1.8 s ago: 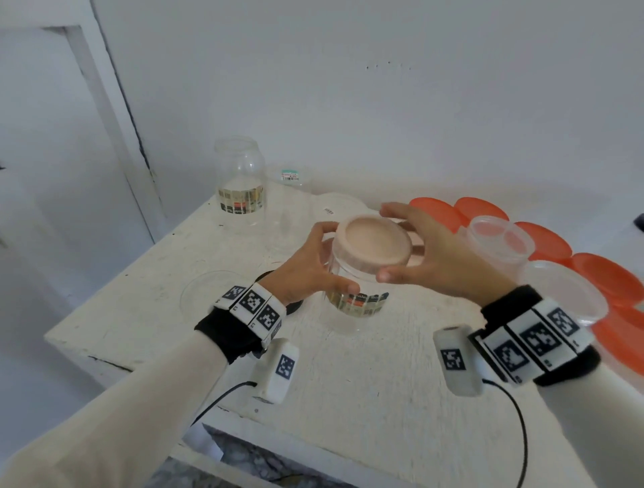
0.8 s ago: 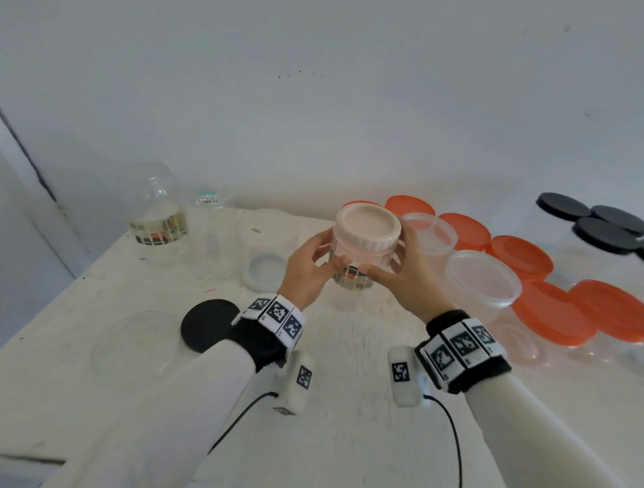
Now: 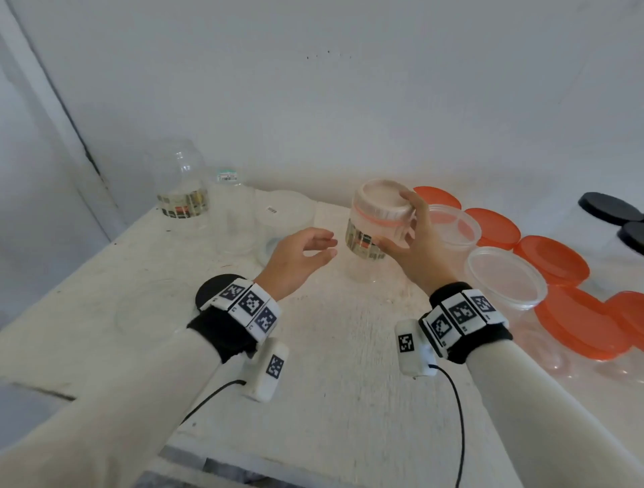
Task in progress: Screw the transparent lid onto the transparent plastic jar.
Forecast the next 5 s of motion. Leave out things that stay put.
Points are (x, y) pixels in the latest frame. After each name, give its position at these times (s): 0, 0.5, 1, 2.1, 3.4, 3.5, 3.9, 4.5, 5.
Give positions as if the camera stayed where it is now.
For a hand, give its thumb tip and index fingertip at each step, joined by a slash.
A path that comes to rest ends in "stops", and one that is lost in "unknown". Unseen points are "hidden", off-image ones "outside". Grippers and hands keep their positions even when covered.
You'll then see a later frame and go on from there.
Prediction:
pink lid: (385, 197) (371, 196) stops
wide transparent jar with label: (373, 232) (347, 250) (329, 240) stops
transparent lid: (153, 307) (169, 310) (162, 300) (172, 265) (213, 235) (214, 235) (227, 231) (287, 261) (320, 279)
wide plain transparent jar: (285, 219) (285, 219) (285, 219) (275, 224) (299, 263) (296, 266) (303, 276) (322, 289) (319, 312)
left hand: (336, 249)/(334, 233) (194, 331)/(195, 278) (182, 328)/(174, 271) (194, 291)/(175, 233) (235, 260)/(223, 200) (240, 261)/(224, 198) (254, 258)/(236, 194) (301, 292)/(304, 226) (324, 308)/(337, 247)
right hand: (372, 242)/(398, 193) (368, 236)/(371, 200) (343, 211)/(344, 184) (264, 236)/(266, 176) (308, 320)/(315, 235) (300, 321)/(312, 236) (305, 322)/(319, 244) (324, 320)/(339, 269) (318, 325)/(336, 269)

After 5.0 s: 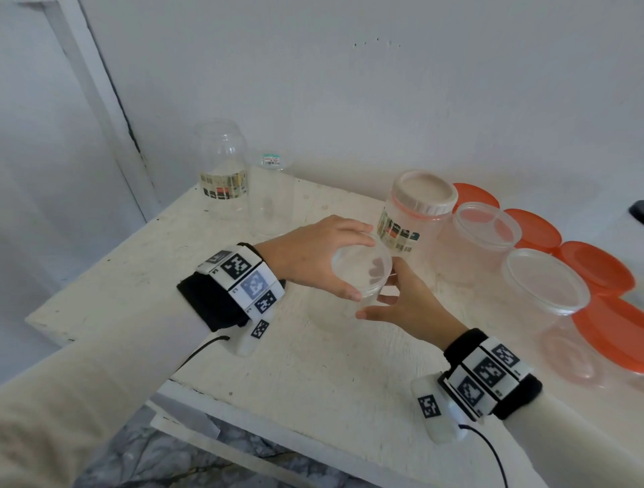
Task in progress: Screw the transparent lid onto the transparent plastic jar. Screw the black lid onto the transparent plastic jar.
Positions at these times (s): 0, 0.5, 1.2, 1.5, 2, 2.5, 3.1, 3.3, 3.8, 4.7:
transparent lid: (360, 267) (356, 262) (342, 269) (336, 265) (342, 271) (338, 265) (348, 269) (358, 265) (426, 271) (448, 261)
wide plain transparent jar: (352, 299) (345, 299) (337, 305) (335, 307) (337, 307) (336, 307) (338, 306) (350, 303) (412, 307) (431, 289)
left hand: (361, 296)/(376, 237) (358, 311)/(361, 219) (344, 309)/(348, 251) (343, 307)/(349, 247) (348, 308)/(352, 241) (343, 307)/(343, 243) (342, 306)/(351, 252) (348, 285)/(348, 239) (405, 281)/(401, 248) (381, 270)/(381, 250)
right hand: (352, 311)/(372, 259) (363, 312)/(377, 248) (358, 298)/(304, 246) (351, 301)/(304, 249) (360, 306)/(303, 248) (345, 306)/(307, 246) (357, 311)/(318, 238) (365, 310)/(336, 246) (422, 316)/(418, 258) (432, 303)/(449, 263)

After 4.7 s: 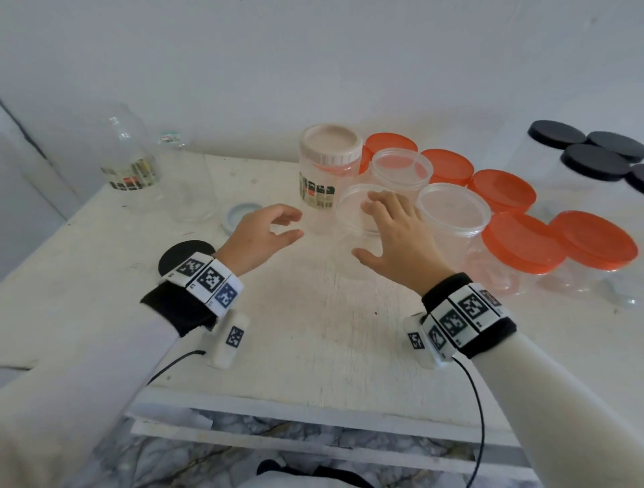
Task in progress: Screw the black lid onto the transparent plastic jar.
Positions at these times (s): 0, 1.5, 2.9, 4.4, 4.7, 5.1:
wide plain transparent jar: (357, 239) (375, 248) stops
black lid: (185, 258) (85, 206) (57, 175) (94, 148) (125, 163) (134, 167)
tall narrow transparent jar: (184, 178) (184, 178) (188, 193) (200, 214) (195, 226) (197, 228)
left hand: (301, 229)/(301, 211) (109, 224)/(94, 169) (63, 194)/(79, 146) (97, 164)/(126, 130) (124, 178)/(161, 146) (133, 182)/(172, 149)
right hand: (355, 251)/(366, 210) (173, 171)/(185, 135) (183, 215)/(194, 163) (161, 237)/(186, 195) stops

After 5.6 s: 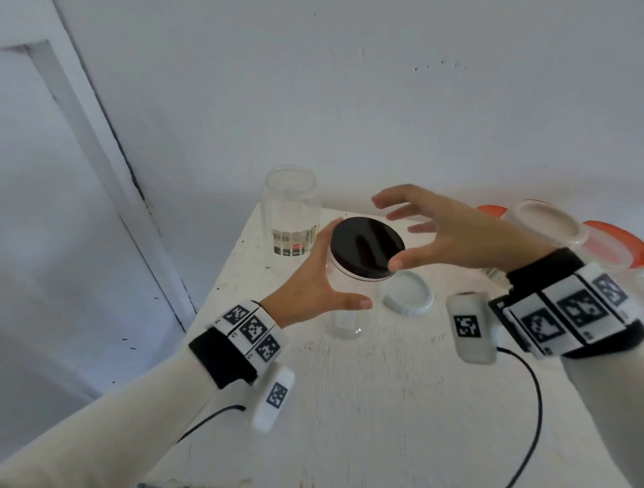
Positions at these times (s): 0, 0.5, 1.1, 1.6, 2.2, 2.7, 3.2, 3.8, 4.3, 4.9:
black lid: (367, 247) (363, 248) (356, 247) (357, 251) (356, 252) (361, 256) (361, 259) (358, 263) (357, 262) (364, 264)
tall narrow transparent jar: (352, 295) (351, 296) (348, 295) (348, 299) (349, 301) (349, 305) (350, 307) (349, 310) (347, 310) (353, 311)
left hand: (377, 305)/(348, 223) (377, 297)/(363, 235) (366, 298)/(364, 239) (367, 300)/(366, 239) (365, 302)/(367, 243) (372, 303)/(369, 240) (374, 307)/(371, 240) (372, 309)/(373, 242) (376, 311)/(374, 240) (372, 309)/(370, 244)
right hand: (383, 265)/(369, 199) (374, 276)/(321, 224) (363, 279)/(319, 232) (358, 290)/(325, 234) (369, 288)/(325, 243) (339, 277)/(339, 238) (330, 272)/(339, 231) (369, 297)/(326, 248) (344, 285)/(330, 237) (350, 287)/(332, 233)

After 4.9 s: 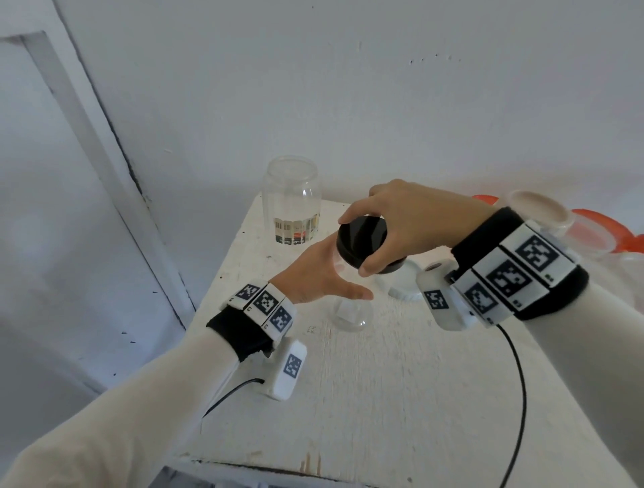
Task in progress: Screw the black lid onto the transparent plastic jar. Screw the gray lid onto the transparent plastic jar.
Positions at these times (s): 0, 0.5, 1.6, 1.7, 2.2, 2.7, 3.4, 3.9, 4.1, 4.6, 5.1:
pink lid: (538, 209) (538, 209) (538, 209) (538, 209) (538, 209) (538, 209) (538, 209) (526, 207) (524, 206) (513, 206) (526, 212)
wide transparent jar with label: (508, 206) (508, 206) (508, 206) (508, 206) (508, 206) (508, 206) (508, 206) (501, 240) (498, 241) (498, 242) (507, 242)
black lid: (368, 244) (479, 285) outside outside outside outside outside outside hidden hidden hidden
tall narrow transparent jar: (356, 292) (440, 327) outside outside outside outside outside hidden hidden hidden hidden
gray lid: (404, 283) (404, 283) (404, 283) (404, 283) (404, 283) (404, 283) (404, 283) (408, 281) (403, 278) (396, 284) (275, 285)
left hand: (373, 292)/(370, 231) (441, 329)/(426, 259) outside outside outside outside outside (434, 306)/(429, 265) (422, 305)/(421, 256) (408, 307)/(410, 266) (299, 313)/(287, 256)
right hand: (353, 269)/(334, 220) (443, 303)/(405, 242) outside outside outside outside outside (526, 263)/(529, 218) (523, 255)/(524, 215) (507, 245)/(511, 204) (344, 216)/(342, 179)

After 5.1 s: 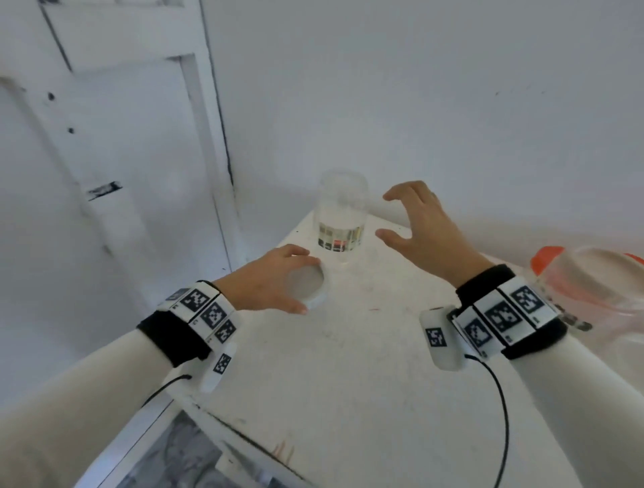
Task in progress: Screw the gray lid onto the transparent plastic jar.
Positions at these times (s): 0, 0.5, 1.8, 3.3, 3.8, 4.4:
gray lid: (306, 283) (248, 255) (303, 194) (418, 220) (411, 218) (413, 228)
rounded transparent jar with label: (341, 213) (338, 218) (370, 244) (397, 264) (400, 265) (399, 272)
left hand: (314, 311)/(320, 258) (251, 278)/(254, 230) (315, 218)/(308, 167) (424, 251)/(427, 180) (416, 266)/(396, 218) (411, 268)/(416, 223)
right hand: (377, 231)/(384, 196) (321, 212)/(322, 160) (371, 294)/(392, 251) (407, 286)/(428, 244) (402, 239)/(397, 182) (425, 258)/(383, 209)

